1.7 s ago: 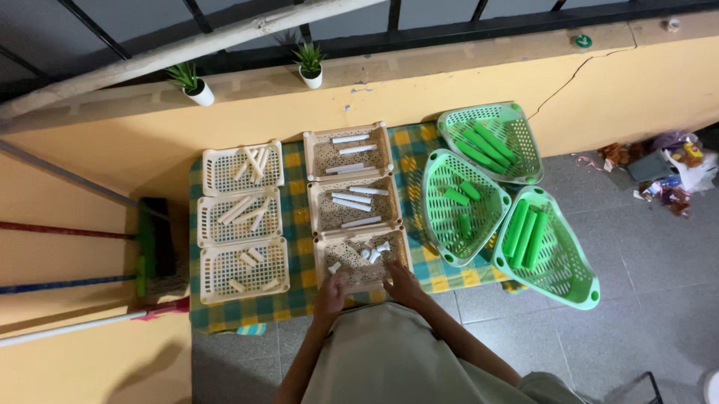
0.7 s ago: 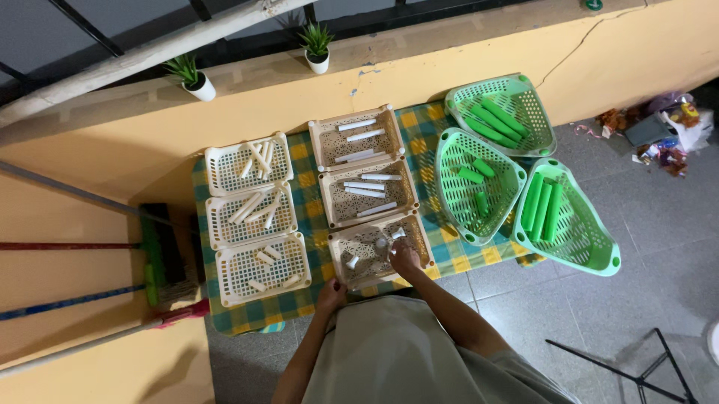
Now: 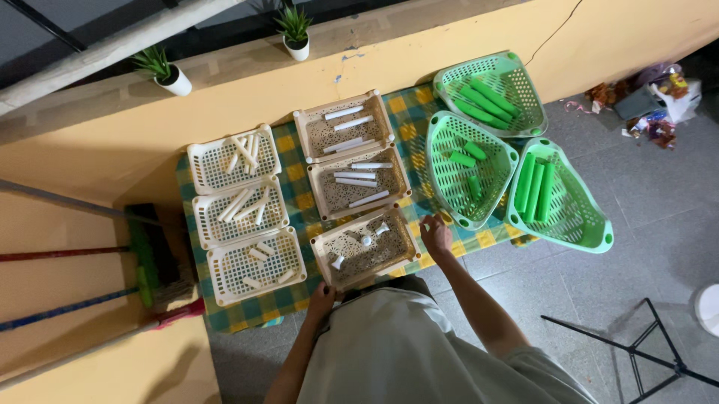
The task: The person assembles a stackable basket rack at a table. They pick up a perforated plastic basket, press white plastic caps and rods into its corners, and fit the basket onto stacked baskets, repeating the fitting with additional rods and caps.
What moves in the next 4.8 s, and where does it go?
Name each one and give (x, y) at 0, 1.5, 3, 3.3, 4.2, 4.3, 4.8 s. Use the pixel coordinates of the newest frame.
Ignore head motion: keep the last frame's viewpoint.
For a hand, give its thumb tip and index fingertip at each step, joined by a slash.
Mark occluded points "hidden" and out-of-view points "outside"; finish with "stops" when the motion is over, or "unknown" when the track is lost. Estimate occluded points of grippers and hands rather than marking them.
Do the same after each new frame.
white flared plastic cap: (382, 229) (381, 228) (435, 243) (437, 231) stops
white flared plastic cap: (366, 240) (366, 240) (366, 240) (366, 240) (374, 249) (385, 238) (425, 197)
right hand: (418, 219)/(420, 218) (375, 226)/(383, 209) (427, 238)/(432, 231) (420, 235)/(425, 221) (365, 245)/(365, 234) (379, 230)/(381, 224) (417, 198)/(418, 189)

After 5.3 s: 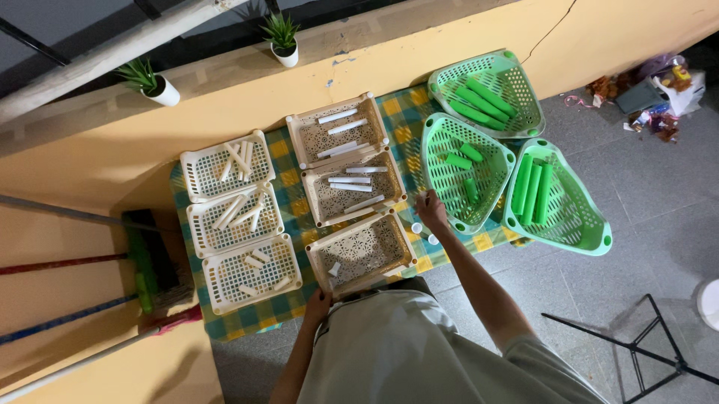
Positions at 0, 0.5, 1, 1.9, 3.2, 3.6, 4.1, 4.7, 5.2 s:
white flared plastic cap: (334, 269) (334, 269) (334, 269) (334, 269) (333, 268) (407, 241) (459, 243) (452, 239) (451, 237)
right hand: (412, 189)/(421, 190) (402, 205)/(417, 178) (409, 202)/(410, 190) (402, 194)/(409, 177) (344, 279)/(333, 256) (399, 243)/(404, 229) (446, 238)/(455, 229) (438, 235)/(448, 224) (437, 234)/(446, 224)

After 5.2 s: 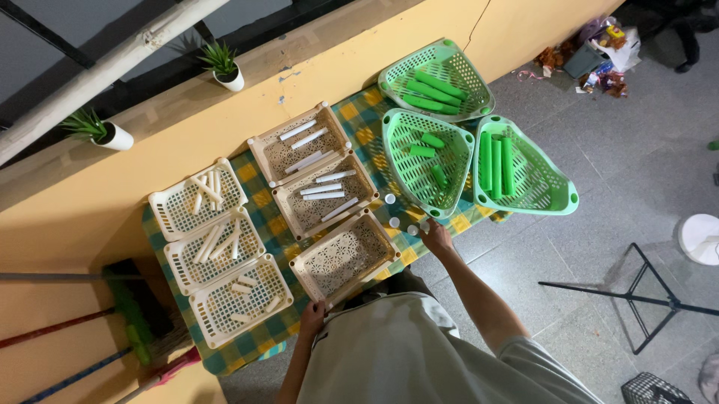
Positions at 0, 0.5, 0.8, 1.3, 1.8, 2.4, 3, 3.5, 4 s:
tan perforated plastic basket: (344, 259) (344, 258) (344, 255) (344, 256) (355, 262) (354, 224) (342, 232) (319, 239) (332, 241)
left hand: (328, 288)/(327, 297) (326, 291)/(323, 297) (343, 286)/(337, 284) (361, 279)/(364, 267) (335, 270)/(335, 266) (313, 248)/(317, 234) (307, 237)/(299, 228) (286, 253)/(273, 248) (298, 256)/(284, 253)
right hand: (413, 226)/(421, 215) (415, 228)/(426, 217) (425, 232)/(435, 224) (420, 265)/(427, 259) (410, 249)/(407, 249) (403, 211)/(397, 207) (401, 205)/(387, 203) (424, 234)/(423, 218) (413, 231)/(412, 218)

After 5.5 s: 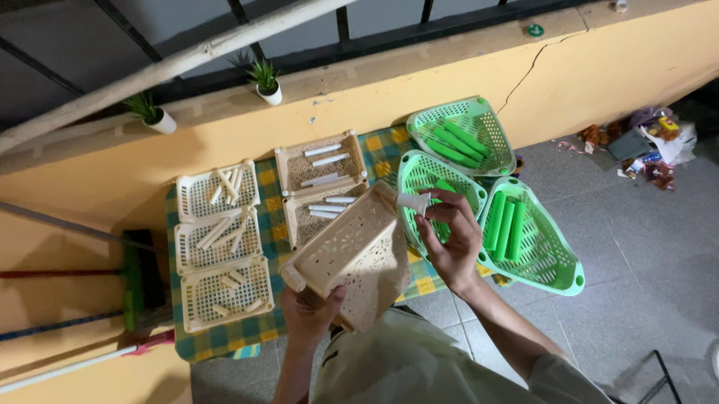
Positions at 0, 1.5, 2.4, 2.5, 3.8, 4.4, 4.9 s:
tan perforated plastic basket: (351, 256) (351, 252) (365, 239) (370, 241) (321, 248) (328, 250) (328, 245)
white flared plastic cap: (413, 202) (390, 193) (287, 179) (291, 189) (231, 282) (228, 290) (226, 283)
left hand: (339, 288)/(325, 267) (333, 279)/(318, 255) (261, 285)/(303, 261) (245, 275)/(289, 267) (222, 285)/(254, 266) (221, 294)/(245, 277) (217, 288)/(243, 264)
right hand: (417, 218)/(423, 211) (403, 200)/(378, 172) (438, 195)/(433, 194) (440, 195)/(434, 194) (393, 284)/(407, 250) (387, 276)/(397, 252) (395, 271)/(401, 262)

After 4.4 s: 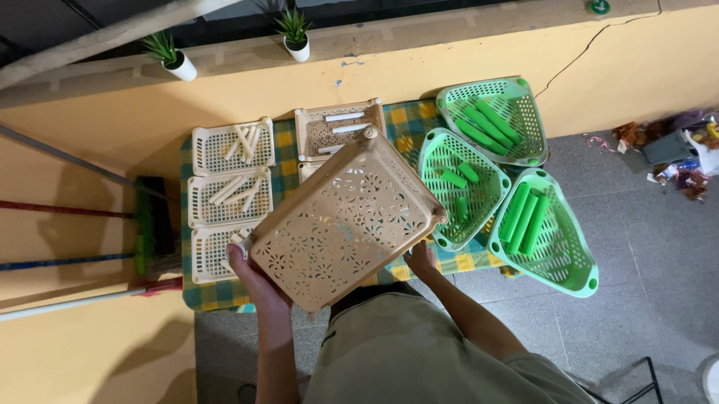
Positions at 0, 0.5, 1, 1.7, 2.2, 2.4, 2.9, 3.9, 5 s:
tan perforated plastic basket: (343, 221) (343, 216) (345, 225) (355, 233) (354, 230) (353, 229) (347, 230) (357, 228) (321, 209)
white flared plastic cap: (409, 251) (413, 252) (460, 193) (439, 171) (445, 174) (446, 171) (444, 171) (398, 152) (300, 119)
white flared plastic cap: (239, 249) (239, 243) (251, 238) (266, 251) (262, 252) (260, 254) (253, 266) (251, 237) (233, 263)
left hand: (232, 252)/(256, 238) (228, 246)/(256, 225) (246, 238)/(265, 226) (266, 250)/(271, 226) (260, 253)/(269, 227) (258, 258)/(266, 227) (252, 273)/(257, 236) (271, 234)/(277, 224) (242, 254)/(264, 229)
right hand: (397, 253)/(410, 230) (405, 249)/(413, 241) (470, 195)/(464, 189) (439, 186)/(441, 163) (443, 186)/(446, 164) (443, 185)/(446, 162) (437, 187)/(444, 156) (426, 157)/(404, 152) (390, 243)/(395, 220)

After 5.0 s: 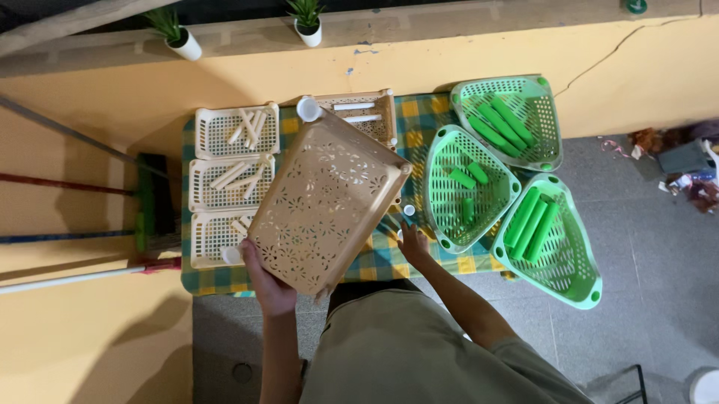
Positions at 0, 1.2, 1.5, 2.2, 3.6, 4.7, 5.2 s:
tan perforated plastic basket: (326, 204) (331, 199) (327, 200) (329, 203) (312, 212) (285, 180) (282, 186)
white flared plastic cap: (401, 235) (444, 204) (433, 209) (433, 222) (338, 136) (234, 84) (225, 88)
white flared plastic cap: (309, 109) (355, 98) (356, 104) (375, 117) (245, 152) (177, 170) (166, 182)
white flared plastic cap: (409, 210) (409, 210) (409, 210) (409, 210) (409, 210) (409, 215) (376, 238)
white flared plastic cap: (233, 255) (222, 231) (215, 230) (211, 222) (277, 291) (309, 283) (312, 291)
left hand: (243, 247)/(266, 221) (238, 225)/(253, 205) (234, 223)/(243, 207) (231, 220)/(245, 198) (277, 206)/(280, 203) (232, 202)/(254, 196) (226, 214)/(248, 190)
right hand: (393, 239)/(399, 216) (432, 205)/(442, 187) (421, 207)/(428, 191) (432, 217)/(436, 197) (405, 208)/(422, 188) (406, 208)/(413, 212) (391, 234)/(402, 217)

